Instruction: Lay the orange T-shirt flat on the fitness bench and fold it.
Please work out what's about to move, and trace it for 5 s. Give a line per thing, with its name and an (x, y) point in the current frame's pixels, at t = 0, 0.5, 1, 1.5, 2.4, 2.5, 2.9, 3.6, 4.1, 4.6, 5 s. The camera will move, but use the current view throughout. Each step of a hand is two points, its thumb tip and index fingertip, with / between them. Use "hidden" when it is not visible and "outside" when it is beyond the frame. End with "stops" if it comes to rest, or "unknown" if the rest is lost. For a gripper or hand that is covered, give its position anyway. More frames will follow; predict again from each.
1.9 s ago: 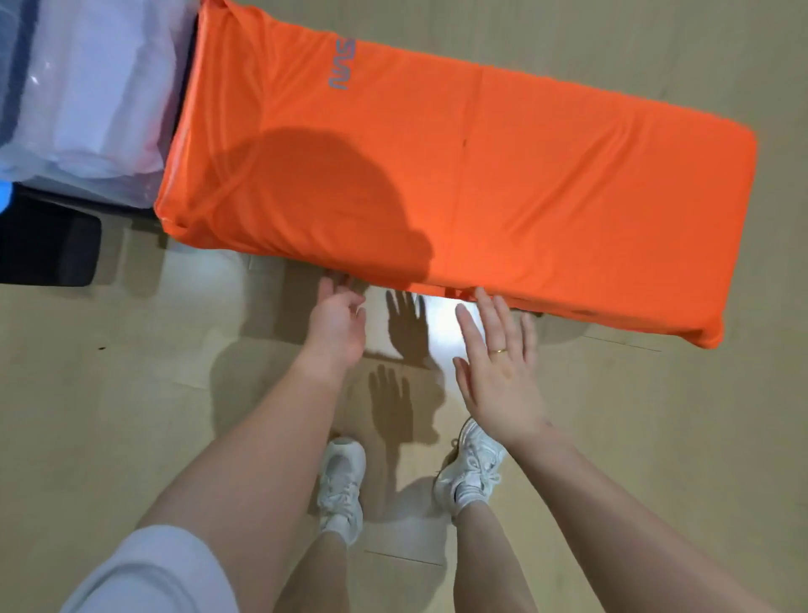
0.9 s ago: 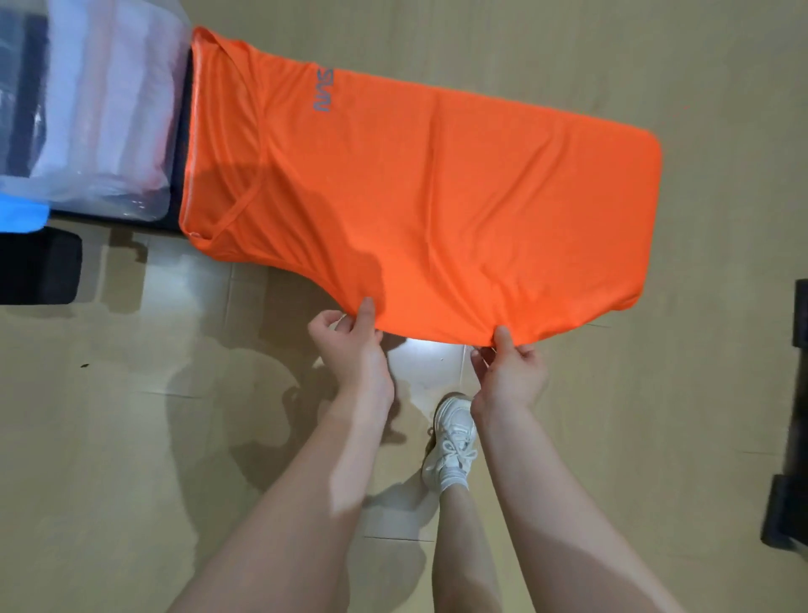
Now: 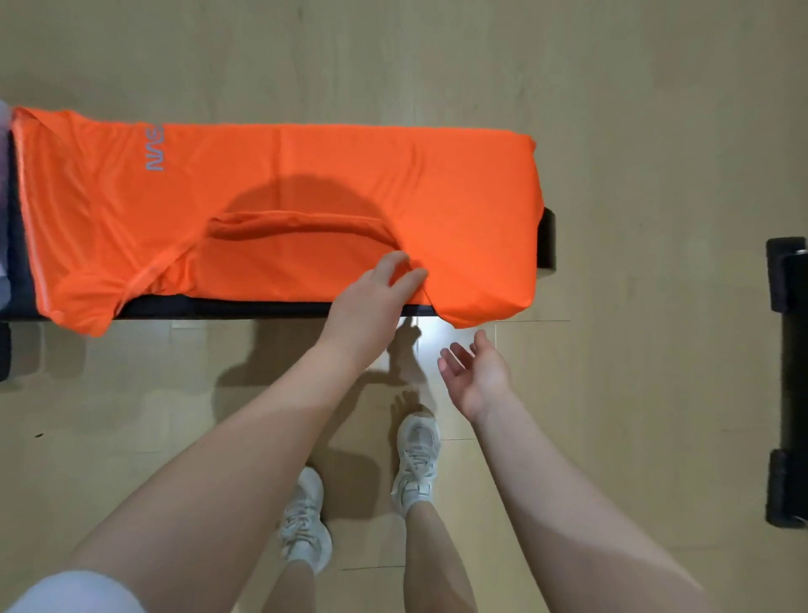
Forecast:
orange T-shirt: (284, 209) (330, 211) (315, 196) (302, 204) (341, 198) (342, 197) (335, 203) (356, 200) (337, 209) (298, 206) (300, 213)
left hand: (390, 298)/(419, 263) (428, 296)/(426, 287) (442, 223)/(430, 221) (442, 237)/(431, 239) (481, 219)/(451, 227) (481, 219)/(451, 229) (464, 231)/(443, 236) (446, 231)/(436, 233) (467, 272)/(428, 222) (359, 272)/(330, 241) (115, 315)/(128, 339)
right hand: (472, 333)/(459, 336) (509, 323)/(515, 334) (522, 244)/(531, 234) (503, 262)/(518, 277) (535, 256)/(536, 259) (550, 268)/(553, 272) (554, 275)/(559, 269) (587, 278)/(590, 266) (526, 240)/(525, 232) (424, 248)/(412, 232) (225, 264)/(210, 236)

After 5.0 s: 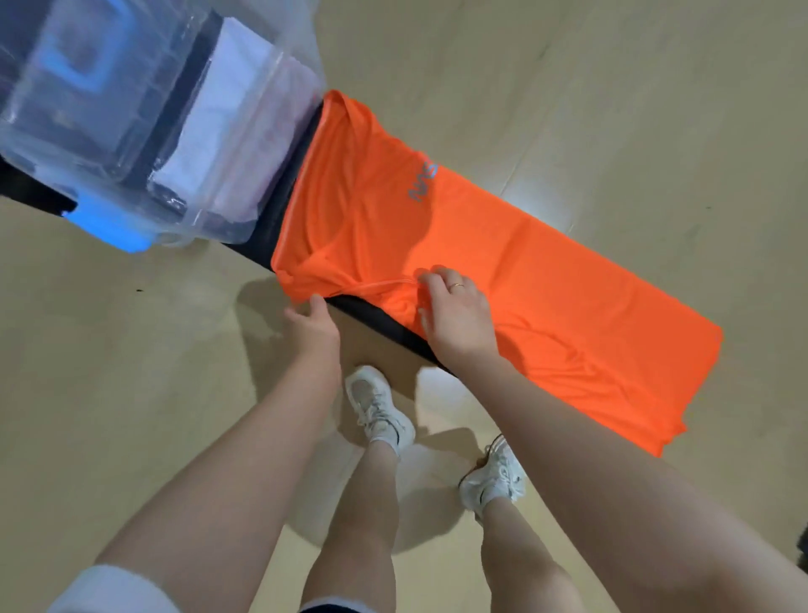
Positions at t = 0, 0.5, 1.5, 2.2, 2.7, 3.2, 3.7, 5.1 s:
orange T-shirt: (492, 284) (475, 268) (454, 260) (456, 267) (477, 279) (468, 281) (480, 261) (488, 274)
left hand: (315, 293)/(303, 307) (264, 285)/(262, 287) (431, 325)/(425, 272) (462, 350)/(457, 282) (457, 235)/(440, 217) (458, 159)/(441, 171) (497, 179)/(501, 178) (447, 238)/(464, 238)
right hand: (425, 306)/(421, 273) (408, 305)/(403, 299) (461, 306)/(458, 285) (486, 364)/(486, 314) (533, 247)/(536, 215) (496, 180)/(488, 185) (502, 180)/(506, 175) (542, 284)/(535, 284)

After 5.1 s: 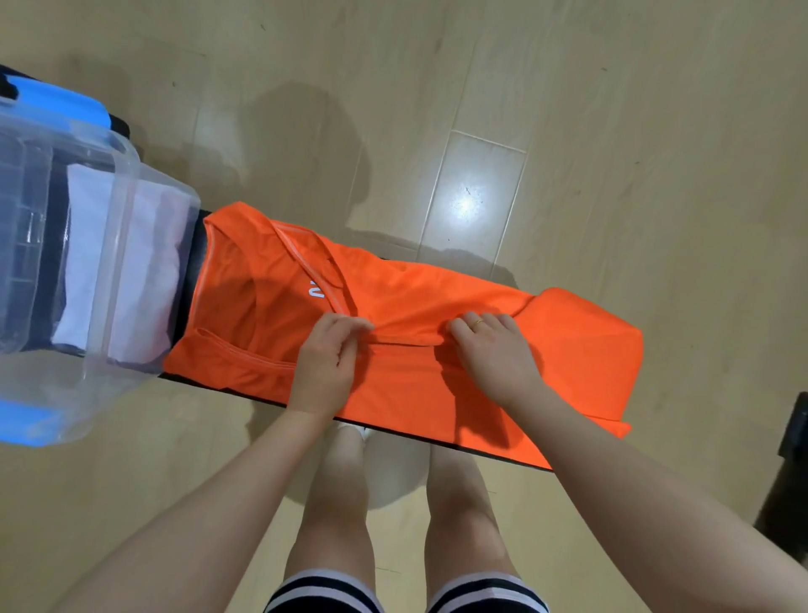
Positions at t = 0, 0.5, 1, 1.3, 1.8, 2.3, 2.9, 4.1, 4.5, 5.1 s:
orange T-shirt: (407, 348) (412, 341) (390, 340) (396, 342) (430, 351) (453, 338) (484, 339) (450, 347) (437, 348) (427, 357)
left hand: (353, 334)/(371, 327) (359, 320)/(366, 313) (445, 372)/(451, 348) (430, 359)/(445, 351) (468, 378)/(491, 367) (564, 327)/(572, 303) (582, 314)/(563, 307) (506, 389)/(508, 363) (510, 362)/(490, 356) (394, 307)/(359, 268)
right hand: (461, 342)/(457, 338) (495, 331)/(489, 325) (509, 355)/(512, 350) (625, 369)/(616, 375) (627, 370)/(642, 371) (669, 356)/(651, 364) (653, 328)/(649, 325) (619, 382)/(634, 393) (636, 394)/(666, 378) (473, 343)/(496, 303)

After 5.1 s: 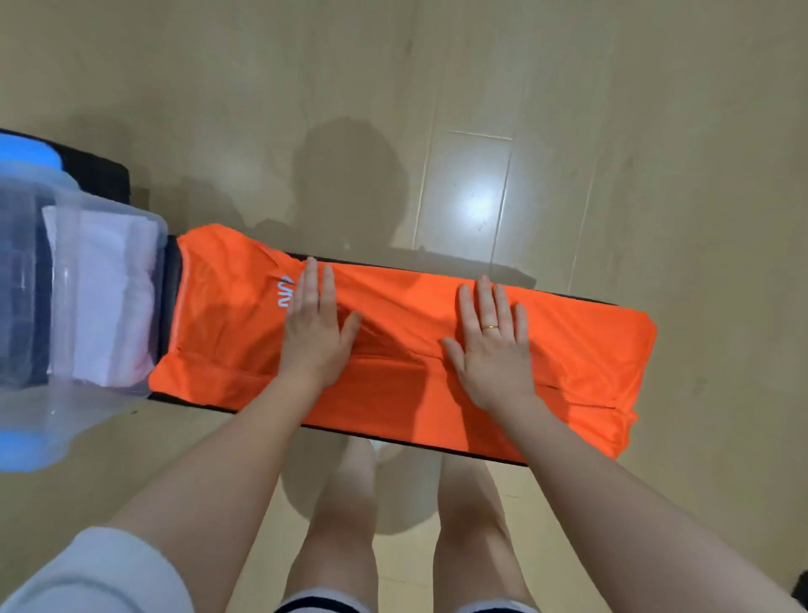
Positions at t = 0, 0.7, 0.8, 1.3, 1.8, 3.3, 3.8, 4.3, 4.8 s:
orange T-shirt: (398, 356) (386, 348) (380, 346) (376, 346) (369, 337) (374, 348) (378, 347) (396, 354) (392, 349)
left hand: (359, 309)/(324, 273) (206, 234)/(219, 231) (191, 244)/(202, 245) (203, 289)/(208, 286) (180, 268)/(189, 236) (346, 317)/(330, 270) (459, 366)/(437, 314) (507, 370)/(493, 313) (455, 351)/(426, 302)
right hand: (446, 337)/(469, 293) (309, 304)/(318, 268) (316, 310)/(318, 270) (328, 283)/(322, 254) (325, 270)/(331, 258) (460, 354)/(481, 307) (568, 376)/(562, 363) (547, 376)/(549, 332) (535, 372)/(549, 326)

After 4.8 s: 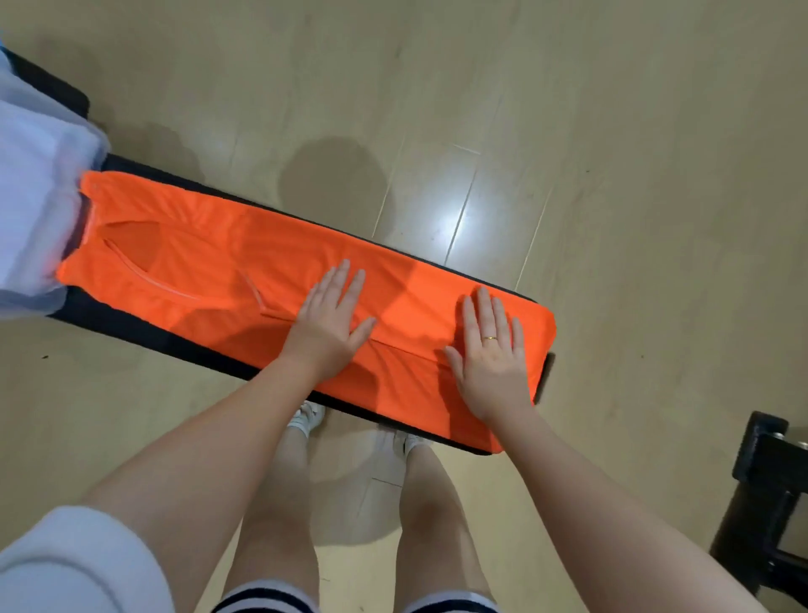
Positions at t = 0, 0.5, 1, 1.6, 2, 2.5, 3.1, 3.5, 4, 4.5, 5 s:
orange T-shirt: (316, 303) (264, 313) (240, 300) (267, 314) (346, 334) (378, 325) (378, 329) (376, 321) (380, 323) (387, 329) (380, 348)
left hand: (375, 314)/(357, 266) (125, 303)/(109, 299) (97, 266)/(103, 268) (161, 296)/(155, 288) (329, 377)/(331, 363) (376, 397)/(389, 394) (339, 369)/(284, 304) (349, 383)/(326, 320) (445, 426)/(425, 423) (484, 429)/(486, 429) (443, 413)/(428, 414)
right hand: (446, 346)/(468, 309) (170, 244)/(180, 235) (130, 187)/(130, 184) (212, 219)/(192, 220) (362, 281)/(357, 264) (429, 280)/(420, 271) (313, 316)/(303, 275) (461, 303)/(471, 267) (529, 320)/(532, 298) (551, 333)/(558, 332) (491, 308)/(499, 313)

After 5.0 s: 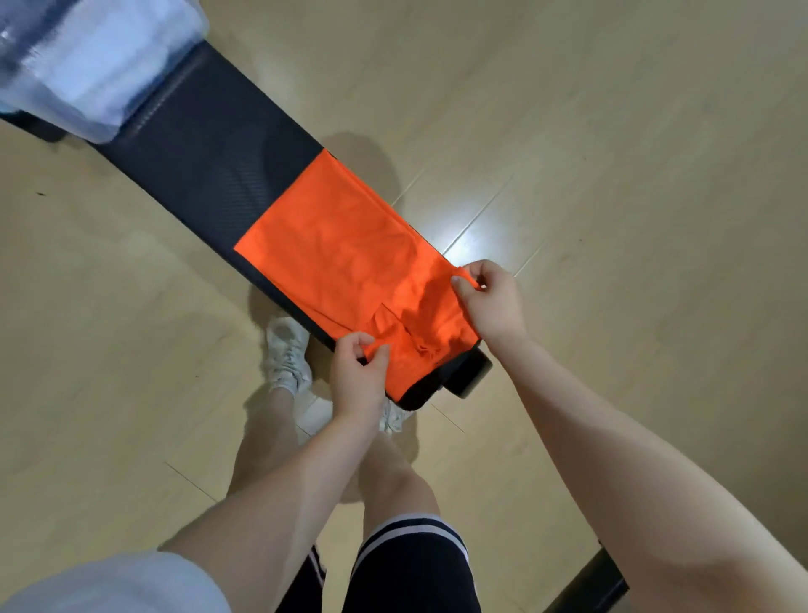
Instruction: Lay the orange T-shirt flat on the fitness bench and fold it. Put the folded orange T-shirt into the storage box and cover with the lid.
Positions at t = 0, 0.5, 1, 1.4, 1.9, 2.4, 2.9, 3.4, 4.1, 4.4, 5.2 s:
orange T-shirt: (360, 272) (326, 243) (321, 240) (326, 234) (334, 243) (333, 241) (336, 247) (294, 220) (293, 206) (307, 204) (309, 210)
left hand: (387, 340)/(376, 337) (281, 240)/(277, 248) (271, 238)/(273, 240) (258, 240)/(246, 222) (259, 247)/(239, 224) (334, 320)/(331, 337) (336, 328)/(337, 332) (255, 258)/(255, 260) (223, 208)/(217, 205) (232, 212)/(231, 225) (268, 271)/(264, 283)
right hand: (455, 279)/(459, 283) (364, 197)/(353, 188) (355, 176)/(358, 180) (322, 174)/(331, 150) (317, 208)/(326, 173) (404, 274)/(421, 243) (429, 250)/(430, 259) (354, 179)/(340, 171) (255, 231)/(262, 197) (280, 210)/(288, 175) (315, 198)/(329, 197)

